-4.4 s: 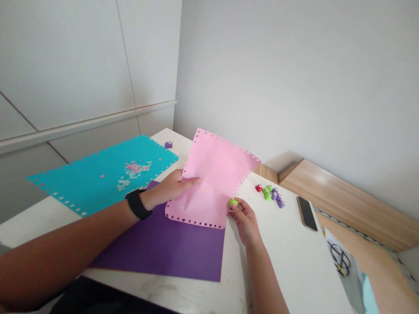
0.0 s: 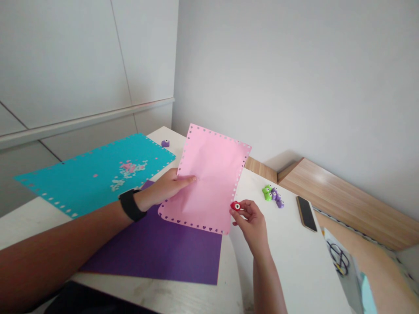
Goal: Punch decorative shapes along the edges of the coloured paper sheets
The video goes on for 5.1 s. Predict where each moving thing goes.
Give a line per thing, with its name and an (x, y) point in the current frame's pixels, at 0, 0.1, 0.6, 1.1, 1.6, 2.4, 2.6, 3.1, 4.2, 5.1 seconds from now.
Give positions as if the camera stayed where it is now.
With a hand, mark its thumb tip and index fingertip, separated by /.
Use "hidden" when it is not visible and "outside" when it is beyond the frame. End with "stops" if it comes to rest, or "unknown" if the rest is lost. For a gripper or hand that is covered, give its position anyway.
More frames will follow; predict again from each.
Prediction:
right hand: (233, 211)/(239, 207) (232, 211)/(238, 208) (232, 211)/(232, 205) stops

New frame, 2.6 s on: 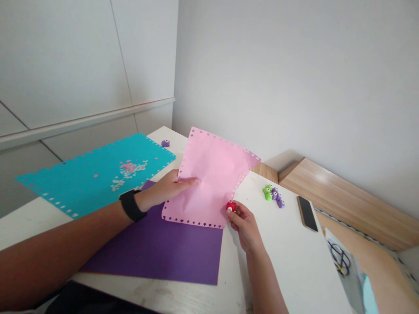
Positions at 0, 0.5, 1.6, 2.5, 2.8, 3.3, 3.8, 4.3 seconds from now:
pink paper sheet: (210, 180) (210, 180) (209, 180) (209, 180) (209, 180) (208, 179) (205, 176) (192, 153)
red craft punch: (231, 206) (231, 207) (231, 206) (231, 207) (231, 207) (230, 206) (241, 203) (238, 187)
left hand: (199, 182)/(200, 180) (199, 181)/(201, 178) (199, 181)/(200, 177) (199, 181)/(201, 177) (199, 182)/(201, 175) (198, 182)/(201, 174) (196, 179)/(197, 172) (187, 161)/(188, 158)
right hand: (228, 210)/(229, 205) (230, 210)/(231, 204) (230, 211)/(232, 204) (230, 210)/(232, 204) (230, 209)/(231, 204) (229, 210)/(231, 204) (245, 202)/(241, 200) (240, 181)/(239, 187)

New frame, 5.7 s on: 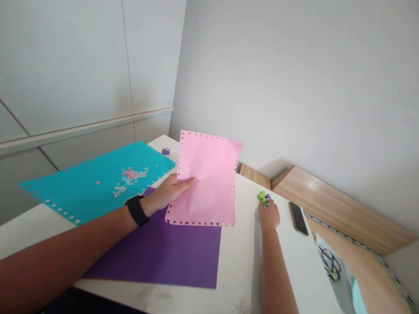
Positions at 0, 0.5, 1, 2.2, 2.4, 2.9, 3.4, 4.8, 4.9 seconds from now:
green craft punch: (264, 201) (261, 198) (240, 205) (234, 207) (234, 207) (233, 209) stops
right hand: (263, 203)/(267, 201) (255, 200)/(260, 199) (237, 211)/(241, 203) (233, 213)/(236, 205) (232, 214)/(235, 206) (232, 213)/(234, 207) (235, 215)/(233, 209) (229, 218)/(228, 211) (229, 217)/(228, 211)

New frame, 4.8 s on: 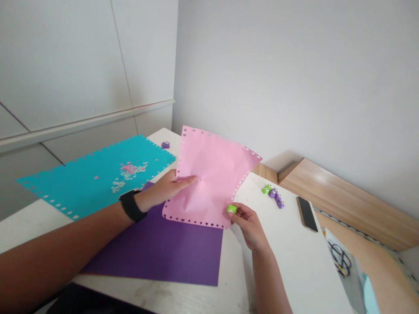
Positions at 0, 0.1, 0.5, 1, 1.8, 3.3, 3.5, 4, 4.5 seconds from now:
pink paper sheet: (208, 179) (208, 179) (208, 177) (207, 175) (206, 174) (190, 154) (190, 154) (191, 155) hidden
green craft punch: (231, 209) (231, 209) (231, 210) (231, 210) (229, 207) (234, 187) (219, 183) (216, 184) hidden
left hand: (198, 179)/(200, 174) (198, 179)/(200, 174) (199, 178)/(200, 174) (199, 177)/(198, 177) (197, 176)/(199, 173) (188, 162)/(187, 164) stops
right hand: (230, 214)/(230, 207) (230, 213)/(230, 207) (230, 214)/(229, 207) (229, 215)/(229, 207) (228, 210)/(228, 205) (232, 188)/(235, 185) (219, 185)/(222, 181) (256, 181)/(255, 179) (269, 194)/(270, 188)

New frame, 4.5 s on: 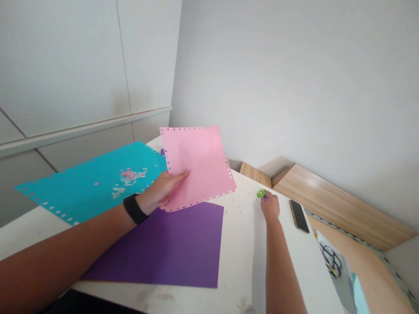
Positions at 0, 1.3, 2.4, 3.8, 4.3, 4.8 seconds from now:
green craft punch: (260, 194) (239, 204) (231, 212) (226, 214) (223, 214) (226, 211)
right hand: (264, 198)/(265, 192) (237, 209)/(240, 204) (229, 220)/(233, 212) (224, 220)/(225, 212) (220, 221)/(222, 213) (223, 217)/(224, 209)

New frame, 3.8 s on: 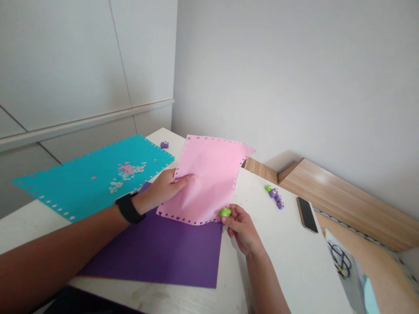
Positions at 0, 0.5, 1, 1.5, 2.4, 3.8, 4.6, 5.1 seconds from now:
pink paper sheet: (204, 179) (205, 176) (205, 175) (205, 177) (207, 180) (217, 169) stops
green craft punch: (225, 213) (222, 213) (225, 210) (224, 210) (222, 211) (233, 207) stops
left hand: (194, 176)/(195, 171) (196, 178)/(195, 170) (195, 176)/(195, 169) (195, 176)/(194, 171) (196, 180)/(196, 174) (199, 190)/(199, 181) (198, 187)/(197, 184) (198, 187)/(192, 192)
right hand: (223, 219)/(226, 209) (220, 220)/(222, 210) (222, 216)/(224, 207) (221, 217)/(224, 208) (219, 218)/(220, 208) (230, 211)/(230, 205) stops

